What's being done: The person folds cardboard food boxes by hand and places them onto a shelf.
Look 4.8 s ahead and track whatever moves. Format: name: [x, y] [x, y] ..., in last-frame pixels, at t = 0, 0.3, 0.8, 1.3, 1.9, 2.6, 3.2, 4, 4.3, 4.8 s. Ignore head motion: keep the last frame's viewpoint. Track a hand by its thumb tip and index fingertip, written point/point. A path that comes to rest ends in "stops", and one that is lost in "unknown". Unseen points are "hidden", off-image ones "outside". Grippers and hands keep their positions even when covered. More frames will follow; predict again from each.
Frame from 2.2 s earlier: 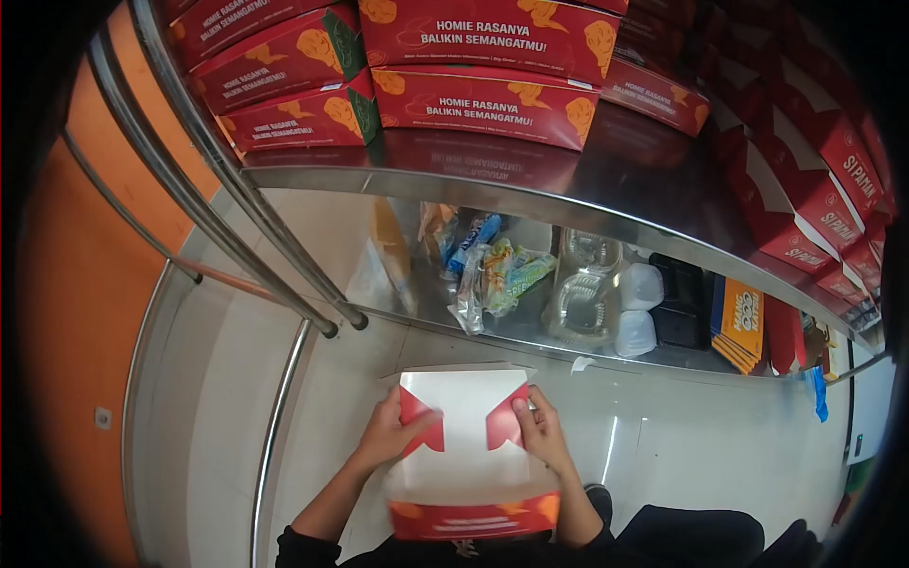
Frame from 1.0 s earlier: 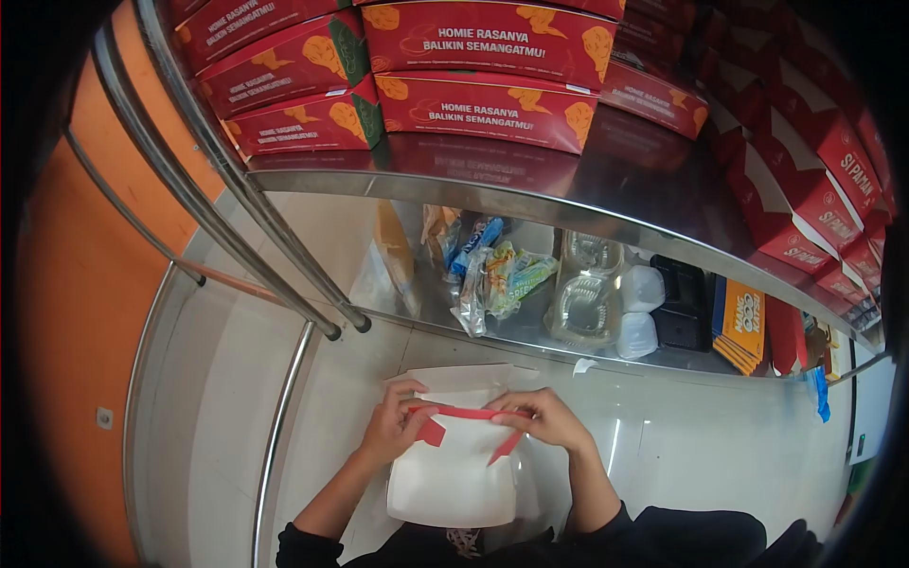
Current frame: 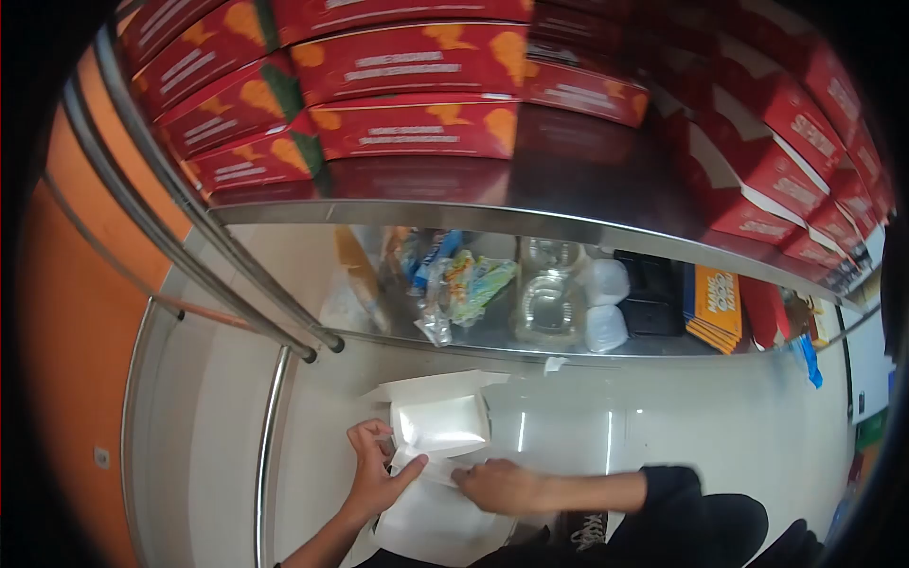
red cardboard food box: [443, 514] [580, 442] [623, 422] [609, 436] [610, 442] [607, 444] [616, 444] [703, 381] [673, 346] [621, 146]
left hand: [423, 458]/[384, 429] [557, 404]/[529, 371] [597, 390]/[589, 384] [572, 442]/[570, 433] [571, 429]/[572, 422] [586, 419]/[575, 424] [598, 452]/[599, 426] [692, 422]/[698, 400] [638, 477]/[657, 456] [562, 196]/[489, 115]
right hand: [451, 498]/[462, 475] [642, 412]/[658, 376] [679, 406]/[682, 395] [644, 449]/[651, 437] [651, 448]/[648, 431] [645, 439]/[640, 435] [647, 445]/[647, 432] [763, 425]/[746, 420] [754, 429]/[761, 411] [692, 208]/[685, 158]

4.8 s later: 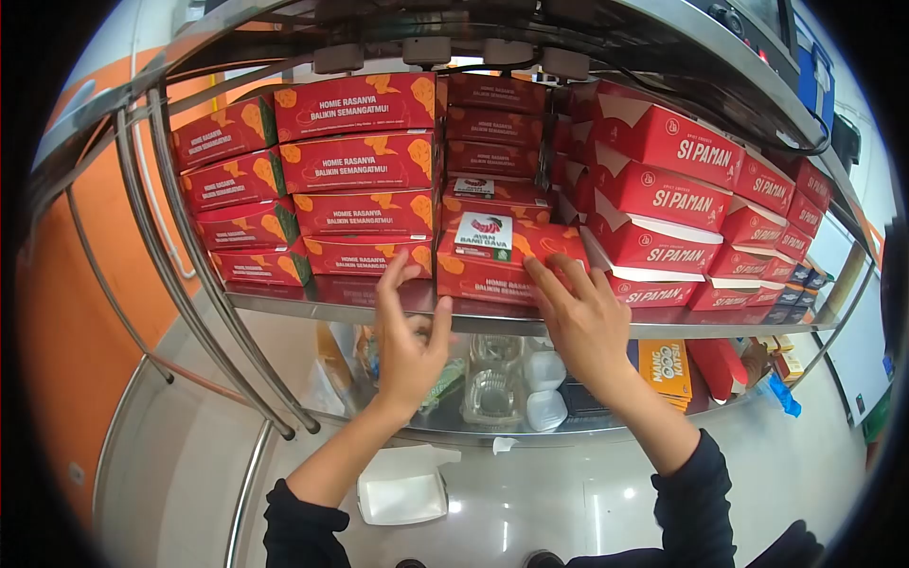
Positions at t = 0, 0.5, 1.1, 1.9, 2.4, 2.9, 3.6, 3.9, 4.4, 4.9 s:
red cardboard food box: [402, 487] [402, 487] [404, 484] [422, 470] [492, 471] [535, 477] [520, 516] [518, 519] [526, 505] [537, 519]
left hand: [445, 300]/[401, 255] [367, 491]/[356, 505] [368, 504]/[356, 503] [368, 476]/[362, 456] [455, 450]/[456, 440] [452, 416]/[482, 407] [478, 461]/[484, 441] [476, 469]/[475, 451] [482, 446]/[488, 450] [501, 477]/[501, 459]
right hand: [551, 294]/[534, 261] [518, 345]/[509, 318] [445, 490]/[451, 479] [485, 475]/[474, 445] [572, 434]/[542, 432] [564, 436]/[546, 452] [558, 462]/[546, 446] [565, 447]/[554, 451] [564, 450]/[559, 446] [563, 468]/[552, 467]

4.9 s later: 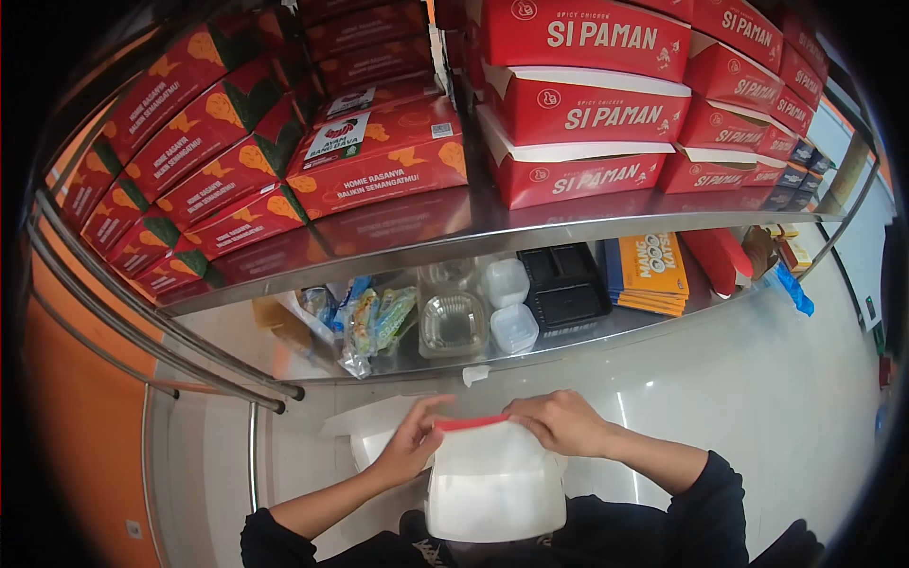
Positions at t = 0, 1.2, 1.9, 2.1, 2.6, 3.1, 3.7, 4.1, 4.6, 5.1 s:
red cardboard food box: [494, 480] [570, 418] [564, 428] [564, 428] [565, 432] [560, 436] [564, 438] [563, 441] [555, 437] [555, 435]
left hand: [446, 434]/[449, 409] [534, 416]/[519, 393] [520, 438]/[518, 434] [523, 435]/[518, 420] [524, 415]/[519, 420] [525, 419]/[520, 414] [532, 411]/[523, 411] [532, 412]/[527, 420] [519, 414]/[505, 412] [520, 460]/[532, 438]
right hand: [516, 418]/[505, 416] [623, 391]/[626, 382] [602, 441]/[606, 428] [601, 440]/[611, 420] [604, 426]/[603, 419] [595, 431]/[594, 431] [598, 431]/[595, 430] [596, 430]/[593, 430] [595, 433]/[603, 418] [578, 465]/[577, 442]

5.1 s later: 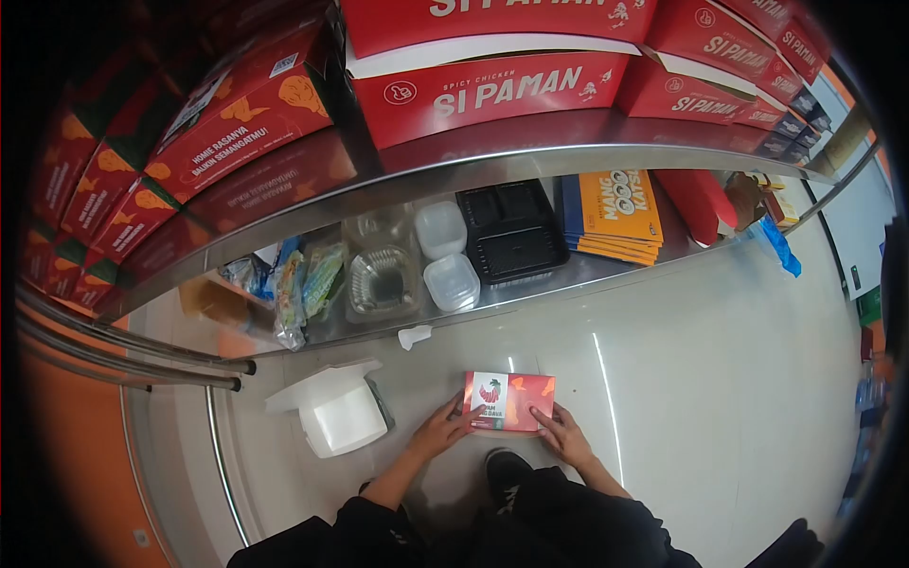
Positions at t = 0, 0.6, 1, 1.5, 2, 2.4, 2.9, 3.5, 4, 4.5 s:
red cardboard food box: [508, 402] [471, 385] [255, 284] [220, 264] [235, 292] [248, 307] [164, 71] [194, 38] [231, 29] [247, 26]
left hand: [471, 429]/[481, 407] [391, 494]/[382, 438] [161, 497]/[113, 473] [131, 487]/[64, 424] unknown
right hand: [535, 434]/[534, 409] [527, 480]/[547, 426] [286, 473]/[170, 418] [243, 457]/[177, 387] [301, 451]/[246, 429] [292, 469]/[219, 458] unknown

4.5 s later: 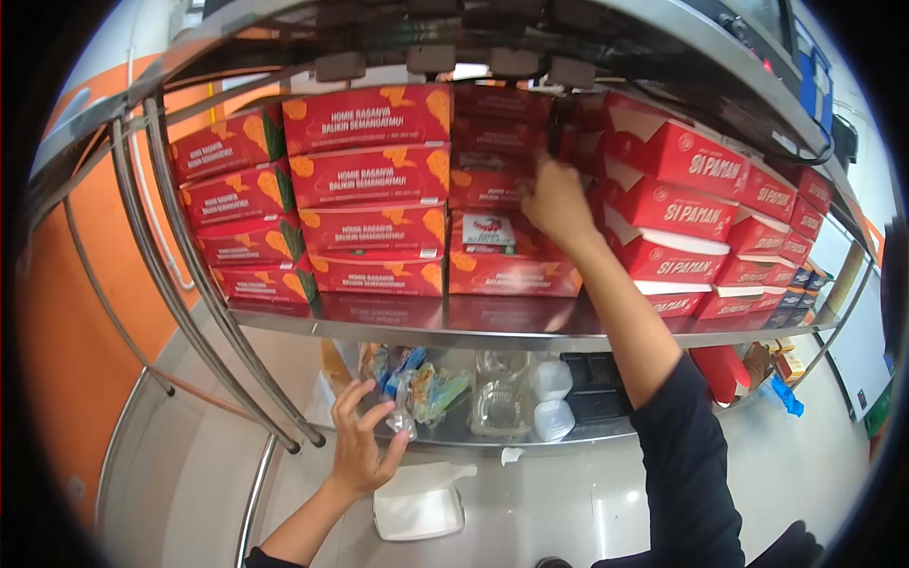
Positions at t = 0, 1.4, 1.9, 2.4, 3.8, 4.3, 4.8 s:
red cardboard food box: [494, 182] hidden hidden hidden [523, 183] stops
red cardboard food box: [419, 506] [419, 506] [419, 506] [419, 506] [397, 502] [394, 507] [407, 509]
left hand: [400, 431]/[383, 399] [278, 546]/[220, 505] unknown
right hand: [529, 183]/[534, 162] [628, 472]/[619, 451] unknown

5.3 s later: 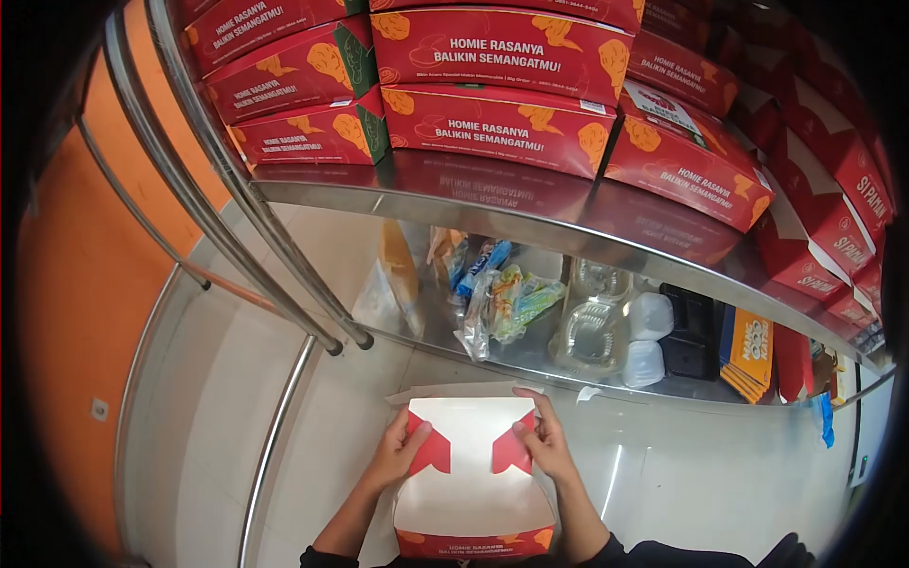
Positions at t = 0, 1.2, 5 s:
red cardboard food box: [472, 479] [463, 512] hidden
left hand: [424, 421]/[426, 401] [422, 502]/[430, 491] unknown
right hand: [516, 422]/[516, 398] [498, 470]/[480, 457] unknown

